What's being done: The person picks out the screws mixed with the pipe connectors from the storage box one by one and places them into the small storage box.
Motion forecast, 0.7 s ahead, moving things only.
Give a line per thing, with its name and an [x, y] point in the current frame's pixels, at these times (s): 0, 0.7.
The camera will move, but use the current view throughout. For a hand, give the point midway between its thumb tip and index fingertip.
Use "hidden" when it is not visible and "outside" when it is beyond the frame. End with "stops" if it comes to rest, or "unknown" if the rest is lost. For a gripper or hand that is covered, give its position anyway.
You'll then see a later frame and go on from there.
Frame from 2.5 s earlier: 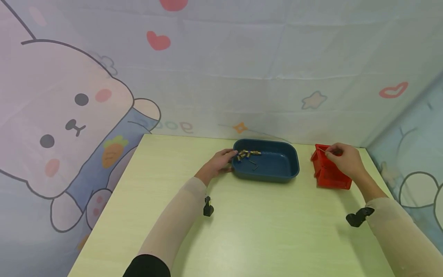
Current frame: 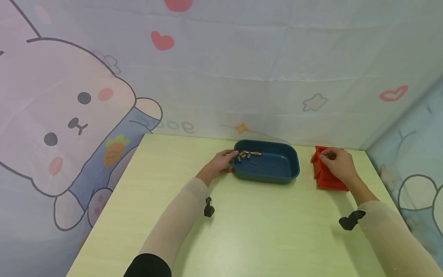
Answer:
right hand: [313, 155] [300, 153]

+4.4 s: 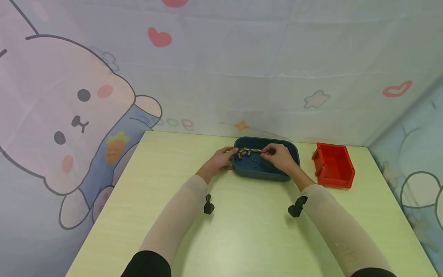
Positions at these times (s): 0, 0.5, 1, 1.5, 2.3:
right hand: [257, 153] [258, 155] [257, 158] [256, 159] [254, 163]

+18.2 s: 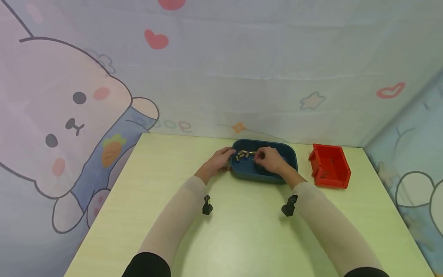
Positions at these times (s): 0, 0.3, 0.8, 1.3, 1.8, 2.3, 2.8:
thin metal screw: [252, 159] [256, 158] [262, 158] [267, 157] [272, 156] [280, 154] [287, 153]
right hand: [251, 158] [256, 158] [261, 159] [266, 158] [271, 157] [279, 155] [285, 155]

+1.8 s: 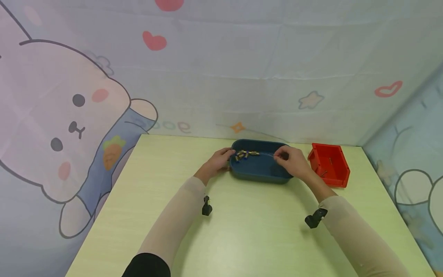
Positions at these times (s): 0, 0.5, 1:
thin metal screw: [271, 155] [279, 153] [286, 153]
right hand: [270, 157] [278, 155] [284, 154]

